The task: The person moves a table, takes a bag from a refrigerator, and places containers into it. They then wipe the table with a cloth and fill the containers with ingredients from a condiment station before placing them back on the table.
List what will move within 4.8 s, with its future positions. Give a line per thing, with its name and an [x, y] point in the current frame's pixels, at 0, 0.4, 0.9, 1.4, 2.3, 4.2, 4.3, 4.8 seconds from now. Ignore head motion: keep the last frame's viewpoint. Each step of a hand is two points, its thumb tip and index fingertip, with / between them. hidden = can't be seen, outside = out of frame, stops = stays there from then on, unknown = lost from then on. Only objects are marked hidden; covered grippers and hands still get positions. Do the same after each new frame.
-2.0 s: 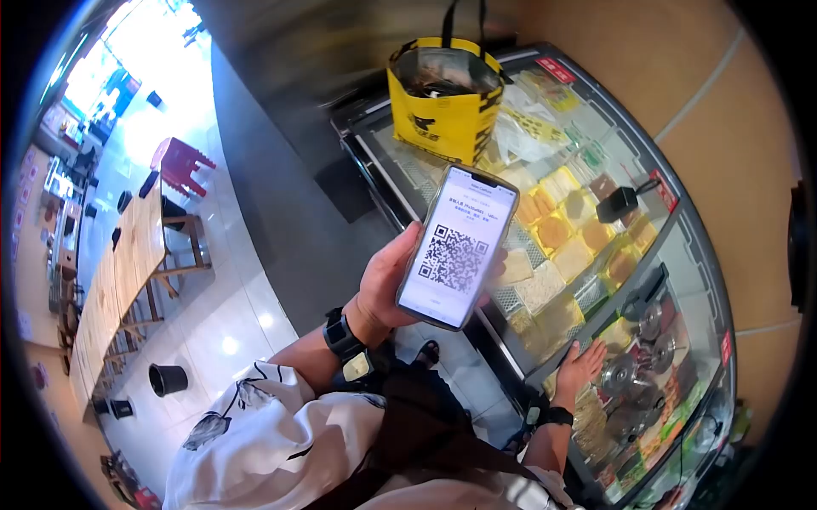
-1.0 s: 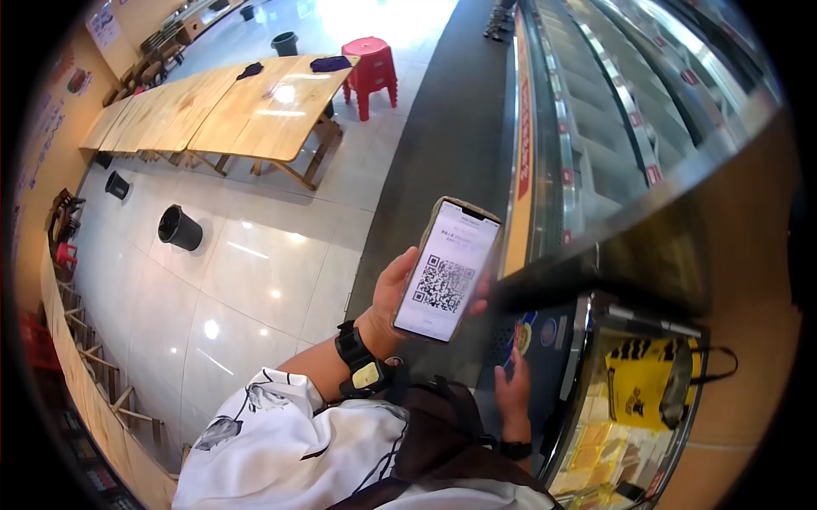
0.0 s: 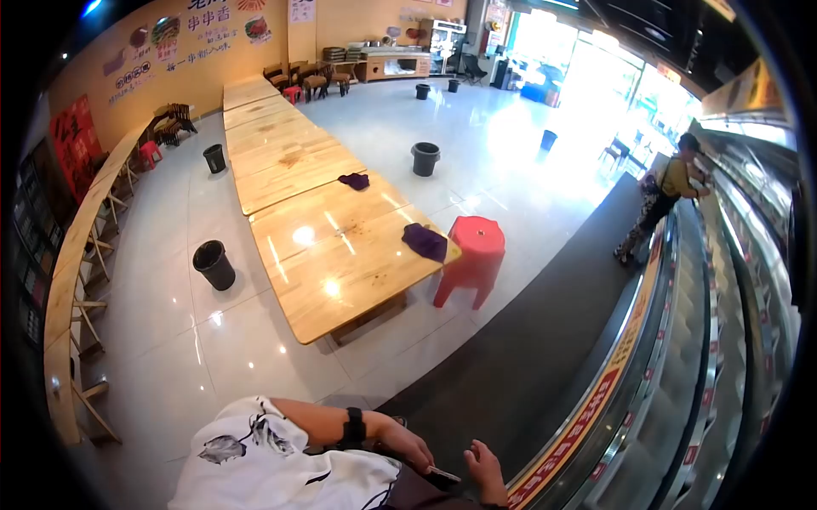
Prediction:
smartphone: [442, 474] [525, 386] hidden hidden hidden hidden hidden hidden
left hand: [427, 467]/[431, 472] [519, 380]/[509, 393] [573, 271]/[571, 280] [578, 209]/[574, 218] [551, 164]/[548, 169] [417, 95]/[417, 97] [419, 103]/[419, 105] [402, 104]/[403, 106]
right hand: [467, 446]/[476, 435] [538, 373]/[541, 369] [594, 279]/[591, 280] [584, 226]/[582, 225] [548, 152]/[546, 152] [444, 99]/[443, 101] [424, 94]/[424, 95] [378, 89]/[378, 91]

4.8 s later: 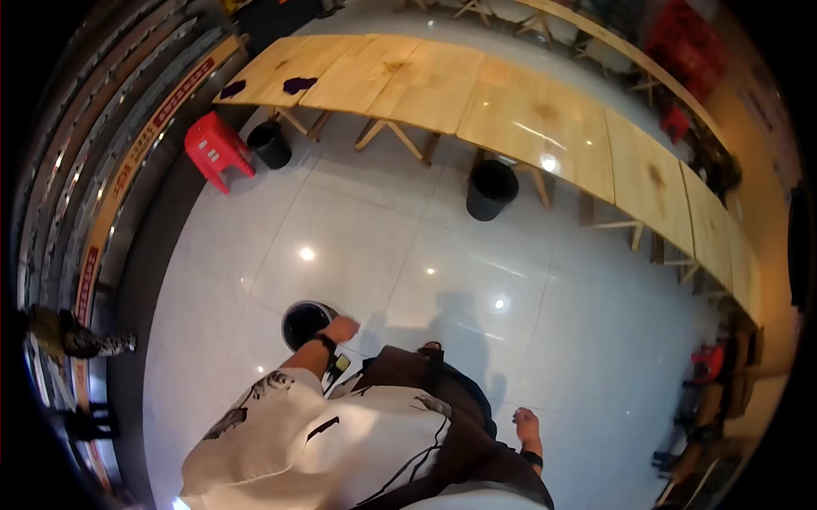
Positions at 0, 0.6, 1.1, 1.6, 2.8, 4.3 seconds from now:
square wooden folding table: [540, 117] [540, 117] [540, 117] [540, 117] [544, 118] [561, 282]
left hand: [352, 330]/[351, 330] [401, 284]/[399, 287] [403, 205]/[403, 206] [419, 210]/[421, 213] [487, 143]/[485, 147] [472, 369]/[478, 377]
right hand: [520, 408]/[518, 408] [585, 283]/[584, 287] [570, 197]/[569, 201] [573, 205]/[575, 212] [583, 179]/[578, 181] [610, 363]/[605, 363]

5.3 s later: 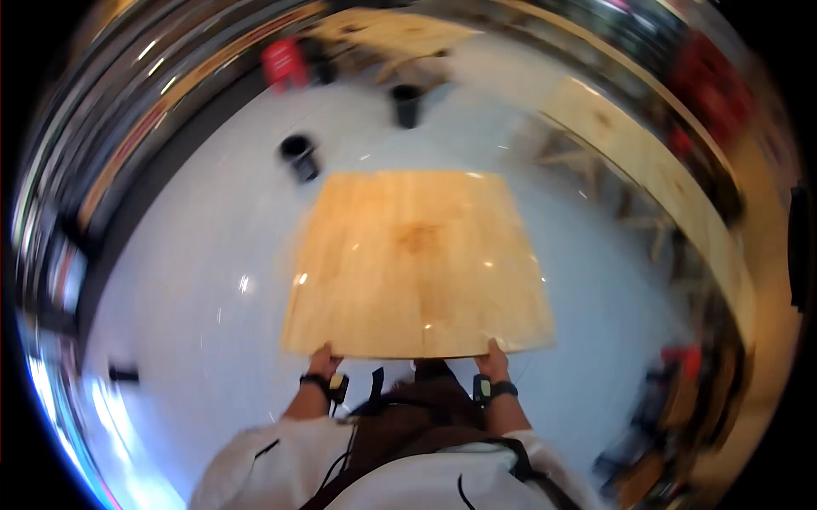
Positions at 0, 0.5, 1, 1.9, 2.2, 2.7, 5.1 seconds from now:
square wooden folding table: [417, 249] [379, 380] [405, 472] outside outside outside outside
left hand: [333, 346]/[335, 343] [346, 457]/[344, 456] outside outside outside outside unknown
right hand: [494, 337]/[486, 335] [488, 412]/[477, 413] [509, 470]/[502, 470] outside outside outside unknown

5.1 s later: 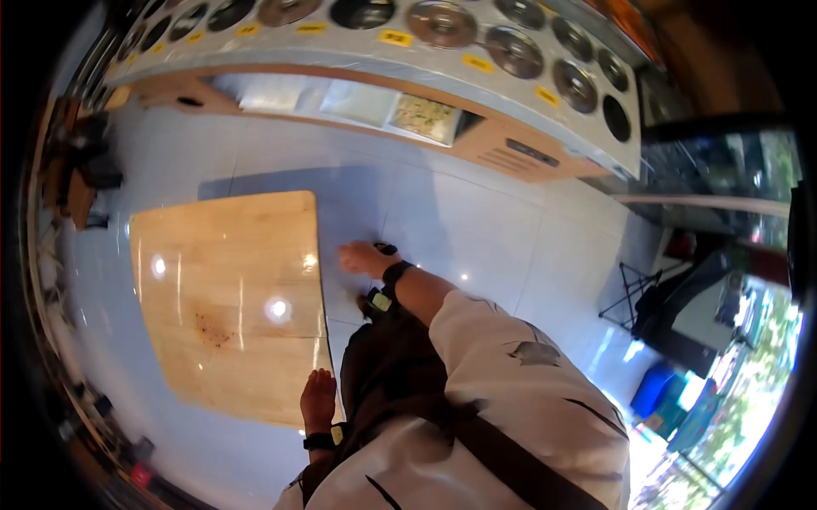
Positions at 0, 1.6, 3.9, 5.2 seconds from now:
left hand: [308, 375]/[316, 368] [471, 380]/[471, 375] unknown
right hand: [343, 253]/[346, 259] [633, 286]/[629, 290] unknown

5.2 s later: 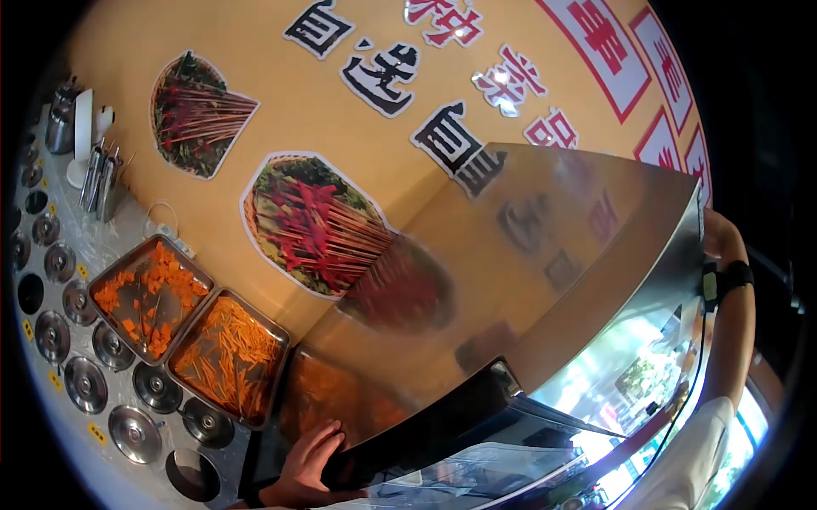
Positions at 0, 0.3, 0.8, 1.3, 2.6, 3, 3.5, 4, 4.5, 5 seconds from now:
translucent plastic bag with yellow print: hidden hidden [606, 166] [606, 166] [606, 166] [612, 182] [548, 210] hidden hidden hidden
left hand: [365, 492]/[337, 433] [373, 495]/[343, 435] [368, 493]/[340, 438] outside unknown
right hand: [679, 196]/[669, 207] [697, 233]/[685, 233] [714, 292]/[698, 304] [715, 300]/[699, 303] [570, 54]/[585, 62] [589, 108]/[607, 119] [421, 48]/[434, 51] [166, 34]/[203, 3] unknown

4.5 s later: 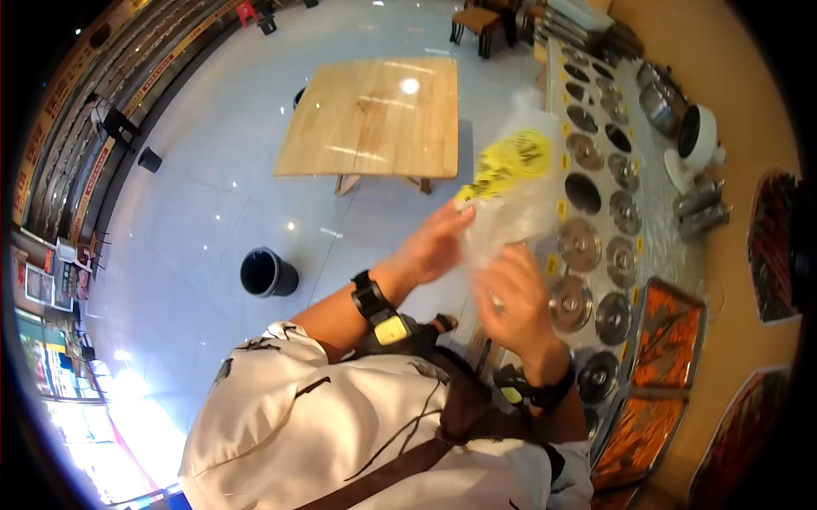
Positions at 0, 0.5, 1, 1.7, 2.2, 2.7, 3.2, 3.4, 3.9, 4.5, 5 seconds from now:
translucent plastic bag with yellow print: [511, 189] [521, 255] [413, 280] [478, 287] [455, 254] [435, 234] [475, 234] [504, 238] [495, 310] [529, 299] [541, 326]
round steel lid with knob: [555, 362] [555, 362] [555, 362] [551, 366] [551, 367] [471, 339] [440, 267] [447, 238] [471, 321] [510, 292] [517, 323]
round steel lid with knob: [568, 303] [568, 303] [568, 303] [568, 303] [568, 303] [568, 303] [568, 303] [568, 303] [571, 302] [517, 330] [501, 311]
left hand: [470, 204]/[494, 193] [458, 263]/[475, 255] [416, 244]/[450, 209] [436, 231]/[456, 232] [415, 219]/[433, 209] [413, 232]/[440, 218] [431, 256]/[462, 248] [448, 245]/[476, 225] [470, 277]/[494, 256] [513, 296]/[531, 267] [509, 294]/[518, 265]
right hand: [483, 284]/[481, 266] [534, 309]/[544, 283] [438, 306]/[439, 288] [555, 368]/[567, 369] [554, 365]/[566, 364] [482, 345]/[487, 345] [438, 251]/[445, 254] [450, 257]/[464, 245] [578, 303]/[587, 300] [530, 332]/[525, 313] [605, 365]/[614, 365]

